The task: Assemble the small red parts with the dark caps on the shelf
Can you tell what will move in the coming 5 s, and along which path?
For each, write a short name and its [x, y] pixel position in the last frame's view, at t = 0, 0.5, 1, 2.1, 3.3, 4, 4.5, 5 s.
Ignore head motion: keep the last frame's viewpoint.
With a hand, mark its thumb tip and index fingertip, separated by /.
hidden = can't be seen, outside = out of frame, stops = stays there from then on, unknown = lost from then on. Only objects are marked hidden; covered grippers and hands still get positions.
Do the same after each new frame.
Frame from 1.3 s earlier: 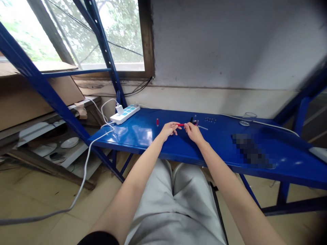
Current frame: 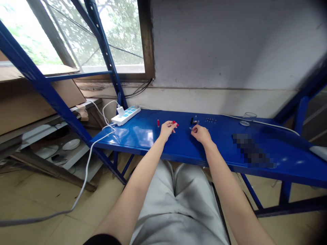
small red part: [158, 124] [158, 124] [158, 124] [158, 124] [173, 123] [175, 126] [177, 123] [194, 127]
small red part: [175, 124] [176, 124] [190, 127] [194, 125] [194, 125] [194, 125] hidden hidden
clear tube cap: [158, 120] [158, 120] [158, 120] [158, 120] [176, 125] [179, 127] [188, 126] [200, 126]
clear tube cap: [191, 129] [198, 126] [198, 127] [198, 126] hidden hidden hidden hidden
left hand: [177, 123]/[175, 124] [178, 124]/[176, 125] [192, 130]/[191, 129] [192, 128]/[189, 125] [171, 118]/[174, 123] [175, 120]/[176, 126] [181, 124]/[180, 125] [195, 131]/[193, 132]
right hand: [193, 133]/[192, 132] [198, 130]/[198, 131] [197, 130]/[197, 131] [196, 130]/[197, 131] [182, 129]/[182, 129] [182, 129]/[180, 127] [189, 131]/[189, 131] [198, 131]/[199, 132]

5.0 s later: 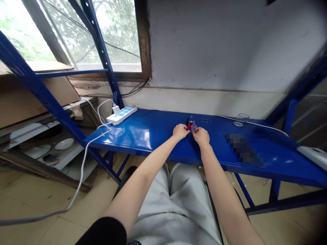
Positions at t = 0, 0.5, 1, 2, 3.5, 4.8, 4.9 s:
small red part: [189, 127] [190, 128] [187, 126] [187, 126] [185, 125] [154, 121] [154, 121]
clear tube cap: [195, 127] [195, 129] [193, 128] [190, 130] [188, 127] [153, 118] [153, 118]
left hand: [190, 131]/[188, 132] [189, 130]/[190, 126] [185, 125]/[185, 124] [184, 123]/[184, 125] [186, 127]/[185, 128] [154, 125]/[153, 125] [154, 125]/[153, 126]
right hand: [193, 132]/[194, 132] [192, 133]/[193, 133] [190, 133]/[191, 133] [188, 133]/[189, 134] [186, 129]/[188, 132] [186, 128]/[184, 127] [189, 128]/[188, 128]

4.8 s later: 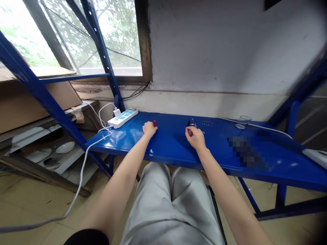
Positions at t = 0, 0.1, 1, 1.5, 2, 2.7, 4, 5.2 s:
small red part: hidden hidden [190, 129] [189, 129] [187, 128] [187, 127] [177, 123] [158, 124]
clear tube cap: hidden hidden [195, 130] [194, 131] [193, 130] [190, 131] [177, 119] [158, 121]
left hand: [155, 128]/[154, 128] [155, 128]/[154, 129] [184, 131]/[190, 122] [188, 131]/[189, 128] [184, 129]/[184, 128] [185, 128]/[186, 123] [176, 120]/[177, 121] [156, 121]/[158, 121]
right hand: [187, 131]/[186, 130] [191, 131]/[189, 130] [193, 134]/[195, 134] [193, 133]/[194, 133] [193, 133]/[193, 134] [191, 134]/[191, 135] [187, 132]/[187, 130] [189, 133]/[187, 134]

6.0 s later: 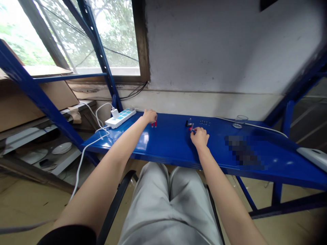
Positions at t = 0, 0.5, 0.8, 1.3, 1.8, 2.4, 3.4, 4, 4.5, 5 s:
small red part: [191, 129] [191, 129] [191, 129] [191, 129] [191, 129] [192, 128] [178, 129] [179, 128] stops
clear tube cap: [195, 129] [194, 129] [194, 128] [193, 130] [206, 123] [202, 125] [189, 129] [189, 130] [186, 131] [184, 131]
left hand: [155, 121]/[155, 120] [172, 121]/[173, 122] [179, 131]/[182, 129] [179, 131]/[181, 132] [184, 131]/[186, 128] [191, 130]/[192, 126] [179, 129]/[177, 129] [178, 127]/[177, 127] [177, 125]/[176, 126] [179, 127]/[179, 128]
right hand: [194, 132]/[194, 131] [194, 132]/[195, 127] [193, 130]/[194, 128] [191, 130]/[192, 130] [201, 126]/[201, 128] [200, 131]/[200, 132] [188, 131]/[188, 132] stops

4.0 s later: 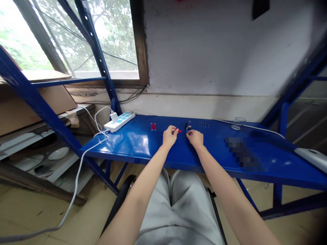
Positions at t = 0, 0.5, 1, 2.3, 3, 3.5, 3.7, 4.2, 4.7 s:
small red part: [179, 131] [180, 130] [181, 131] [161, 125] [159, 126] stops
clear tube cap: [189, 133] [186, 134] [185, 133] [161, 122] [159, 124] stops
left hand: [178, 130]/[177, 130] [178, 128]/[176, 129] [180, 130]/[179, 131] [159, 123]/[162, 124] [157, 124]/[160, 125] [157, 125]/[159, 125] [158, 127]/[160, 125] [182, 130]/[185, 125] [187, 133]/[189, 128]
right hand: [188, 134]/[188, 135] [186, 134]/[186, 136] [187, 134]/[186, 136] [182, 135]/[181, 137] [183, 135]/[181, 137] [185, 134]/[183, 135] [193, 133]/[193, 131] [192, 134]/[191, 132] [196, 135]/[193, 134]

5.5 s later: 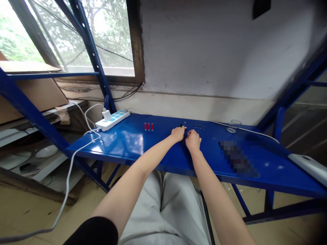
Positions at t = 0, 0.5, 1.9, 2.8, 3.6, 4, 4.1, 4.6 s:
clear tube cap: [185, 128] [186, 127] [185, 129] [173, 129] [174, 133] [174, 134] [174, 134] [177, 129]
small black part: hidden hidden [180, 129] [165, 132] [169, 133] [171, 135] [170, 135] [172, 127]
left hand: [183, 133]/[184, 130] [181, 132]/[184, 130] [181, 131]/[181, 130] [164, 129]/[165, 130] [170, 130]/[170, 131] [172, 132]/[171, 133] [172, 132]/[171, 133] [174, 127]/[174, 126]
right hand: [190, 135]/[188, 133] [189, 129]/[187, 128] [190, 127]/[191, 128] [177, 128]/[179, 130] [175, 130]/[176, 131] [175, 131]/[176, 132] [175, 131]/[176, 132] [179, 128]/[180, 128]

